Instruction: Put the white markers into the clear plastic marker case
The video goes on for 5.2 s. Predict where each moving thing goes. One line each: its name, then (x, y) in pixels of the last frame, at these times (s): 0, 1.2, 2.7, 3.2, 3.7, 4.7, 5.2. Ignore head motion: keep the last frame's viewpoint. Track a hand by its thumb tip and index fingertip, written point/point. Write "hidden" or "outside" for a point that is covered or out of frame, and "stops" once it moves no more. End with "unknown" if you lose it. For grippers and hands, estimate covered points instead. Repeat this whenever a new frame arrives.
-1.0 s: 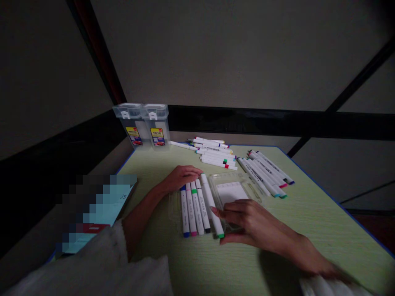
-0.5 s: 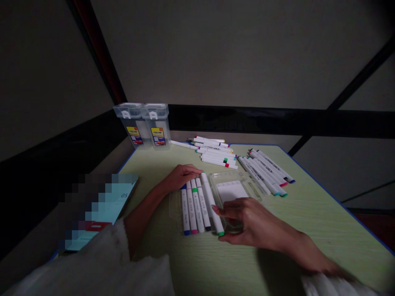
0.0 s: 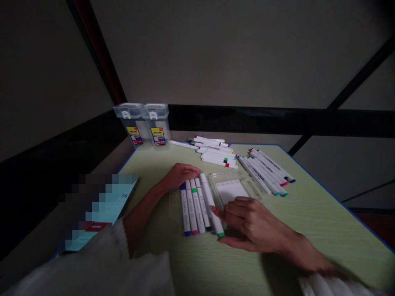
white marker with green end: (212, 204) (241, 218) (262, 171) (261, 171) stops
left hand: (198, 176)/(202, 173) (197, 176)/(201, 170) (186, 163)/(188, 162) (187, 163)/(188, 162) (193, 171)/(193, 166) (190, 153)/(192, 148) (225, 161)/(225, 146)
right hand: (220, 241)/(212, 212) (241, 217)/(225, 206) (267, 175)/(265, 174) (269, 173)/(265, 166) (267, 174)/(264, 168) (262, 171)/(264, 163) (259, 173)/(258, 165)

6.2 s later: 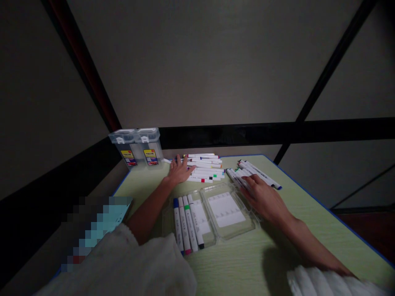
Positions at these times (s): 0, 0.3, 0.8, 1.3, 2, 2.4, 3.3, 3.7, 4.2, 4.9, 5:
white marker with green end: (244, 178) (245, 179) (246, 178) (245, 178) hidden hidden hidden hidden hidden (254, 185) (254, 185)
white marker with red band: (198, 180) (200, 188) stops
pile of white markers with assorted color bands: (203, 165) (203, 167) (203, 167) (203, 167) (203, 168) (199, 168) (199, 169) (197, 169) stops
left hand: (195, 166)/(186, 155) (188, 169)/(189, 158) (177, 167)/(184, 166) (204, 177)/(208, 176) (216, 166)/(209, 158) (205, 167)/(199, 156) (215, 164)/(208, 156) (211, 163)/(201, 158) (209, 165)/(200, 159) (186, 178)/(187, 175) (180, 185)/(182, 184)
right hand: (243, 188)/(242, 181) (243, 188)/(242, 181) (243, 188)/(241, 180) (243, 189)/(240, 180) (241, 189)/(239, 181) (241, 190)/(239, 182) (241, 190)/(239, 183) (241, 190)/(239, 182) (240, 191)/(238, 184) (241, 199)/(231, 193) (242, 199)/(233, 196)

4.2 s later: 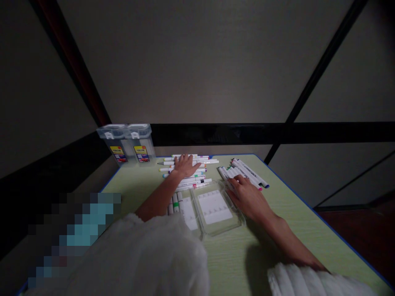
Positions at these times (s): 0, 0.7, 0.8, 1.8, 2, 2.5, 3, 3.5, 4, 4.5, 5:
white marker with red band: (189, 187) (189, 187) (189, 187) (184, 190) (183, 191) (181, 185) (187, 186) (192, 191) (199, 194) (208, 197) (206, 199)
left hand: (201, 163)/(193, 158) (176, 176)/(178, 173) (169, 183)/(171, 182) (170, 195)/(171, 194) (170, 195)/(171, 193) (168, 187)/(169, 184) (172, 185)/(173, 183) (173, 187)/(176, 186) (181, 197)/(178, 210) (192, 213)/(188, 223) (196, 215)/(197, 223)
right hand: (229, 190)/(228, 182) (229, 197)/(220, 191) (230, 198)/(222, 195) (230, 198)/(225, 202) (232, 195)/(224, 194) (227, 191)/(224, 187) (216, 197)/(210, 187) (214, 196)/(211, 194) (223, 184)/(221, 188) (213, 193)/(214, 193) (205, 199)/(201, 207)

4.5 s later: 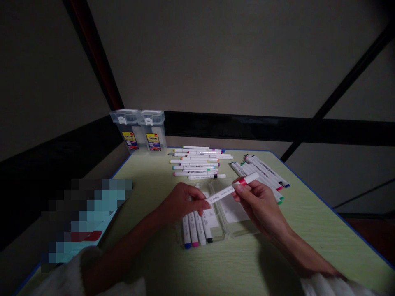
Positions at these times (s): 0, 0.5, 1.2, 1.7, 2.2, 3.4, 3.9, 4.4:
white marker with red band: (231, 189) (230, 192) (212, 203) (205, 196) (205, 201) (207, 209) stops
left hand: (209, 205)/(204, 215) (214, 207)/(213, 216) (203, 184)/(197, 177) (196, 179)/(192, 177) (196, 180)/(194, 178) (193, 187)/(205, 184) (192, 190)/(204, 186) (191, 190)/(203, 186)
right hand: (234, 186)/(233, 186) (226, 192)/(220, 199) (215, 208)/(210, 213) (219, 222)/(211, 202) (219, 233)/(211, 221) (213, 240)/(207, 230) stops

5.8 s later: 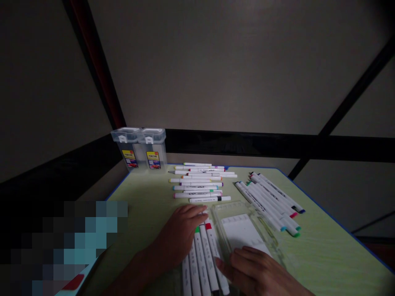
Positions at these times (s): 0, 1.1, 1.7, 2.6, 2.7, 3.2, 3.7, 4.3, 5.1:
left hand: (196, 227)/(212, 218) (197, 227)/(212, 218) (193, 230)/(214, 220) (196, 227)/(211, 225) (197, 228)/(212, 226) (197, 228)/(213, 226) (193, 226)/(212, 225) (199, 218)/(201, 205) (200, 221)/(200, 213)
right hand: (227, 284)/(216, 267) (224, 284)/(216, 266) outside/(214, 268) outside/(221, 287) outside/(221, 287) outside/(220, 289) outside/(218, 288) outside/(216, 284) outside/(217, 288)

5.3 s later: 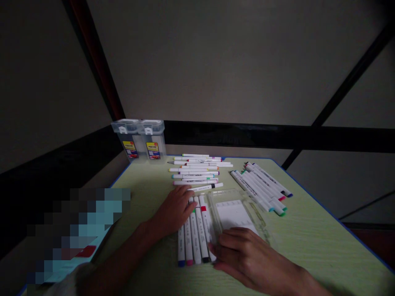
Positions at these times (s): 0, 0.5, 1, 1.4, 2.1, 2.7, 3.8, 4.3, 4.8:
white marker with black band: (205, 187) (205, 187) (205, 186) (204, 188) (208, 186) (211, 191) (215, 202) (211, 206) (212, 206)
left hand: (196, 203)/(197, 197) (195, 202)/(197, 198) (194, 202)/(197, 197) (189, 198)/(196, 199) (193, 198)/(199, 195) (201, 209)/(202, 205) (213, 234)/(215, 229) (217, 240)/(218, 235) (218, 248)/(219, 236)
right hand: (215, 265)/(210, 254) (216, 265)/(209, 253) (216, 265)/(209, 253) (216, 266)/(209, 254) (216, 272)/(209, 253) (220, 251)/(207, 230) (223, 242)/(210, 211) (222, 243)/(205, 215) (219, 248)/(207, 221)

